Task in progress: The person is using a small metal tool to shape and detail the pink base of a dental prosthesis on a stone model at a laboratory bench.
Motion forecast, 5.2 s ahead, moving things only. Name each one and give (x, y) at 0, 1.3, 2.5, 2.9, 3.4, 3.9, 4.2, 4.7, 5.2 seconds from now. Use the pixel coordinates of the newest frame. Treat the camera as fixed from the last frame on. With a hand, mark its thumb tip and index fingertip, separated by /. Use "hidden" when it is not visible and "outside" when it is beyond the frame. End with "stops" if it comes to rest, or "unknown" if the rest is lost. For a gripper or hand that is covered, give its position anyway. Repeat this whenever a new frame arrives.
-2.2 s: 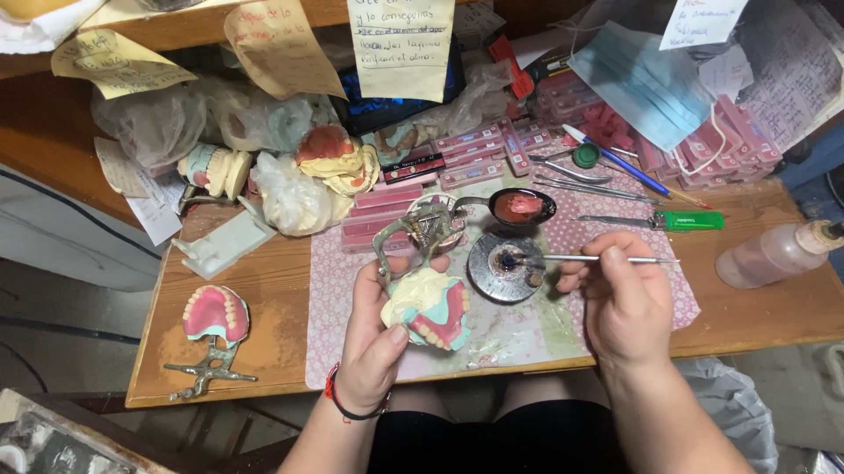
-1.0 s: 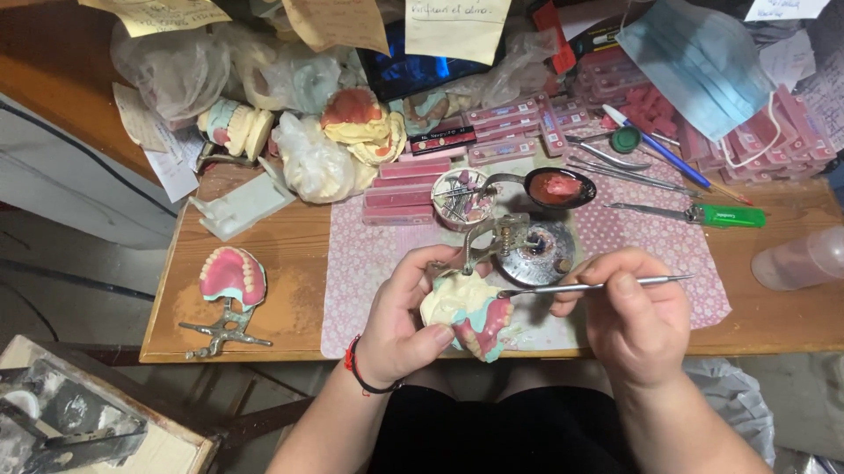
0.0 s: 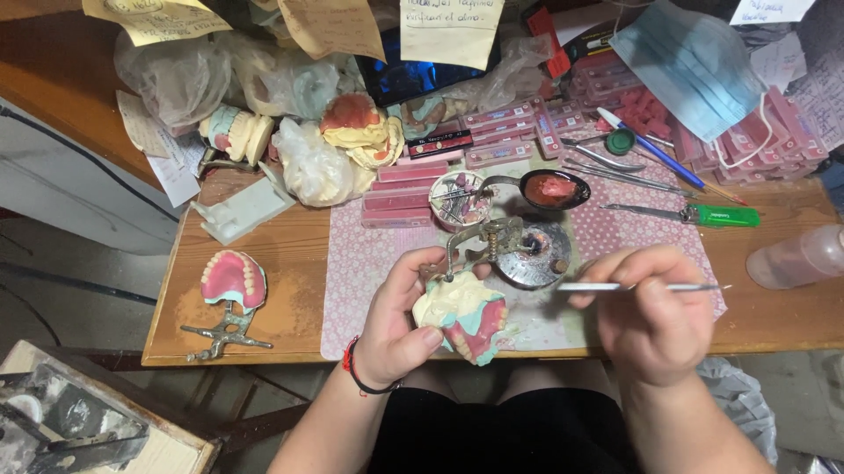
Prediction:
stone dental model with pink partial denture on metal articulator: (462, 305) (461, 300) (461, 294) (450, 286) (436, 281) (448, 291) stops
thin metal wax spatula: (622, 287) (581, 279) (667, 245) (645, 220) (651, 216) (651, 210) (642, 211) (644, 208) (635, 214)
left hand: (438, 332)/(449, 257) (452, 332)/(444, 266) (444, 353)/(445, 256) (439, 338)/(448, 255) (404, 306)/(436, 243) (425, 334)/(430, 250) (430, 337)/(426, 248) (430, 334)/(427, 236) (429, 335)/(430, 240)
right hand: (644, 285)/(622, 280) (600, 269)/(577, 272) (683, 243)/(654, 230) (670, 216)/(648, 214) (678, 215)/(650, 209) (679, 210)/(658, 206) (665, 209)/(646, 208) (674, 207)/(653, 204) (659, 210)/(641, 210)

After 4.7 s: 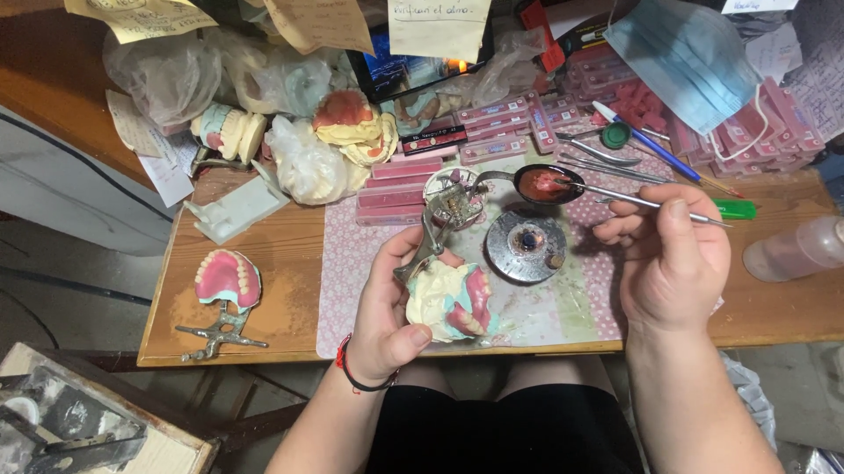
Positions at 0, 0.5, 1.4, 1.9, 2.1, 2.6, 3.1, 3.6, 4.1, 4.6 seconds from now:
thin metal wax spatula: (640, 201) (631, 208) (565, 316) (639, 287) (636, 204) (632, 217) (557, 317) (553, 335) (638, 204) (630, 205)
left hand: (424, 331)/(421, 233) (423, 332)/(425, 236) (435, 332)/(444, 235) (432, 332)/(444, 235) (430, 331)/(439, 233) (425, 327)/(433, 227) (431, 329)/(438, 232) (430, 332)/(437, 231) (426, 328)/(422, 222) (424, 326)/(414, 215)
right hand: (670, 200)/(649, 198) (654, 203)/(637, 204) (571, 324)/(553, 310) (631, 280)/(619, 280) (662, 196)/(642, 198) (657, 209)/(636, 210) (562, 324)/(545, 313) (557, 347)/(538, 331) (664, 199)/(645, 198) (652, 198)/(634, 199)

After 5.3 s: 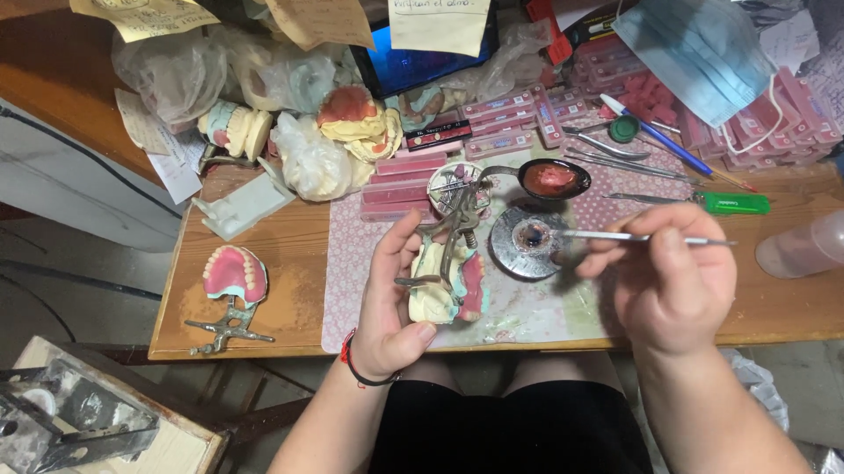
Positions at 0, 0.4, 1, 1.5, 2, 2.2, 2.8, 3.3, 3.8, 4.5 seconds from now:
stone dental model with pink partial denture on metal articulator: (444, 276) (446, 280) (448, 280) (450, 278) (450, 274) (457, 279) (453, 292) (450, 289) (450, 292) (452, 275)
thin metal wax spatula: (633, 237) (568, 296) (561, 324) (635, 201) (632, 230) (587, 276) (557, 337) (552, 340) (553, 330) (637, 204)
left hand: (432, 326)/(417, 215) (436, 331)/(419, 220) (438, 332)/(415, 227) (466, 321)/(403, 223) (458, 327)/(421, 218) (451, 326)/(431, 220) (436, 330)/(441, 226) (426, 319)/(438, 224) (424, 314)/(438, 223) (436, 317)/(430, 219)
right hand: (661, 231)/(634, 233) (583, 305)/(561, 295) (565, 332)/(547, 318) (656, 192)/(637, 194) (649, 222)/(627, 224) (596, 275)/(579, 270) (560, 350)/(542, 333) (555, 358)/(534, 341) (555, 350)/(533, 329) (655, 197)/(637, 197)

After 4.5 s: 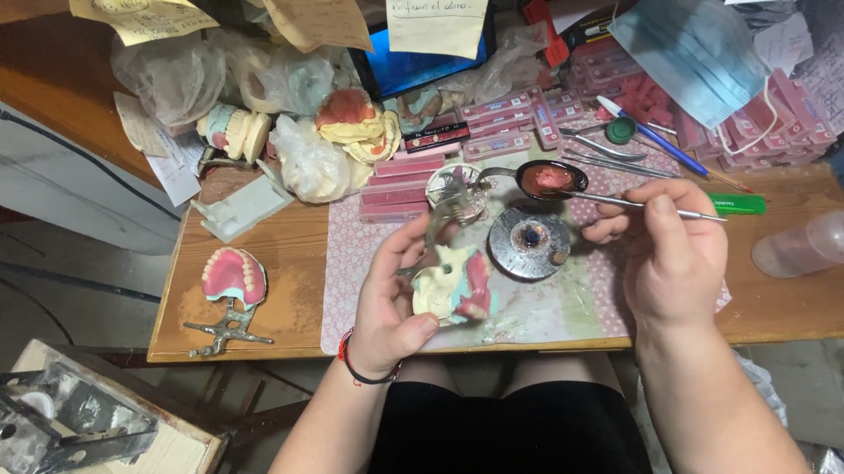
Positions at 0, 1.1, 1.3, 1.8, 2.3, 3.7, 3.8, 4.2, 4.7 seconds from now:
stone dental model with pink partial denture on metal articulator: (450, 276) (468, 280) (469, 280) (460, 261) (457, 252) stops
thin metal wax spatula: (634, 205) (572, 289) (596, 282) (634, 200) (569, 252) (630, 210) (610, 232) (543, 286) (546, 306)
left hand: (434, 319)/(428, 221) (477, 310)/(446, 265) (477, 310)/(446, 269) (470, 291)/(431, 279) (462, 270)/(435, 266) (448, 280)/(431, 261) (447, 280)/(432, 262) (464, 277)/(441, 265) (442, 275)/(431, 267)
right hand: (652, 198)/(635, 198) (580, 294)/(560, 285) (595, 290)/(575, 277) (647, 192)/(634, 192) (579, 255)/(562, 247) (646, 205)/(632, 204) (627, 230)/(606, 228) (547, 294)/(536, 282) (547, 314)/(535, 298)

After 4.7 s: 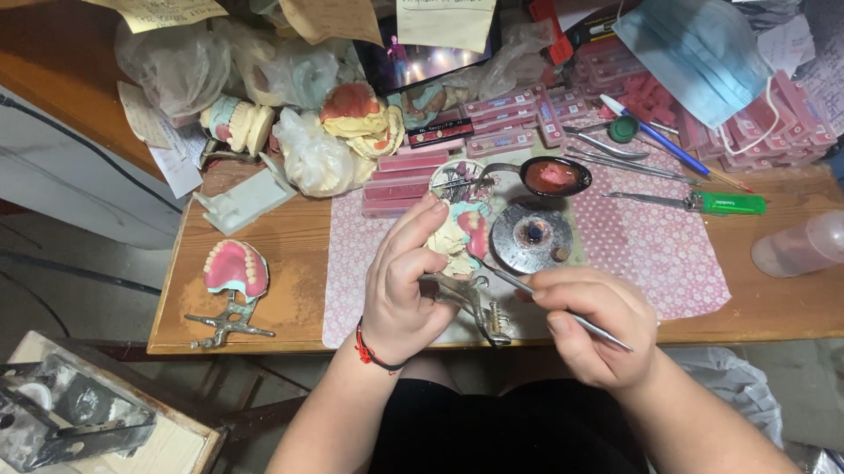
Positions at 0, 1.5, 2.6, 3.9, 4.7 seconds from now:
thin metal wax spatula: (554, 305) (636, 235) (563, 308) (557, 277) (550, 292)
left hand: (448, 273)/(438, 265) (464, 277)/(419, 257) (472, 274)/(412, 255) (471, 277)/(422, 261) (469, 268)/(436, 260)
right hand: (555, 314)/(542, 297) (648, 239)/(623, 227) (565, 321)/(549, 304) (552, 286)/(533, 267) (539, 303)/(526, 282)

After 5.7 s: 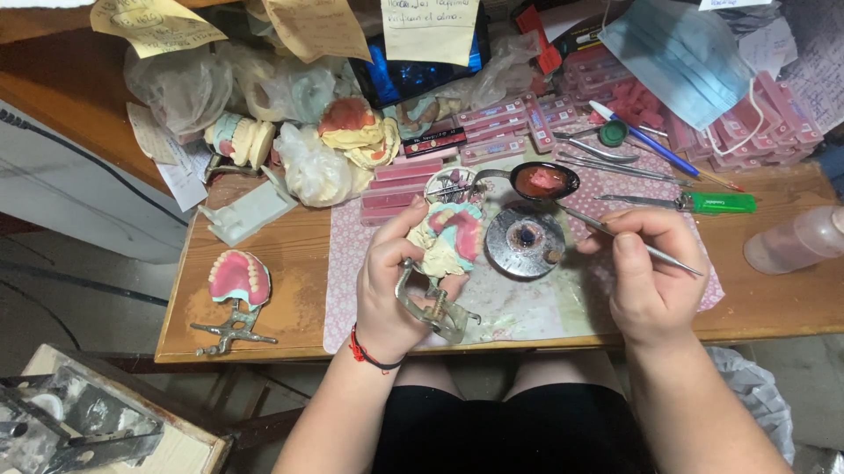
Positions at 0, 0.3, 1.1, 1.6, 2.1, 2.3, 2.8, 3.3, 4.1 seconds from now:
thin metal wax spatula: (628, 240) (591, 299) (611, 266) (621, 224) (533, 311) (532, 319) (536, 322) (563, 299) (560, 291)
left hand: (459, 276)/(418, 256) (464, 276)/(411, 258) (456, 285)/(402, 256) (454, 289)/(403, 245) (459, 286)/(436, 227) (456, 287)/(432, 224) (452, 286)/(422, 223) (472, 295)/(420, 241) (467, 297)/(415, 226)
right hand: (626, 234)/(614, 230) (584, 315)/(562, 296) (614, 277)/(602, 264) (627, 216)/(614, 212) (538, 330)/(521, 304) (536, 340)/(523, 317) (541, 340)/(525, 317) (566, 309)/(542, 291) (581, 297)/(558, 291)

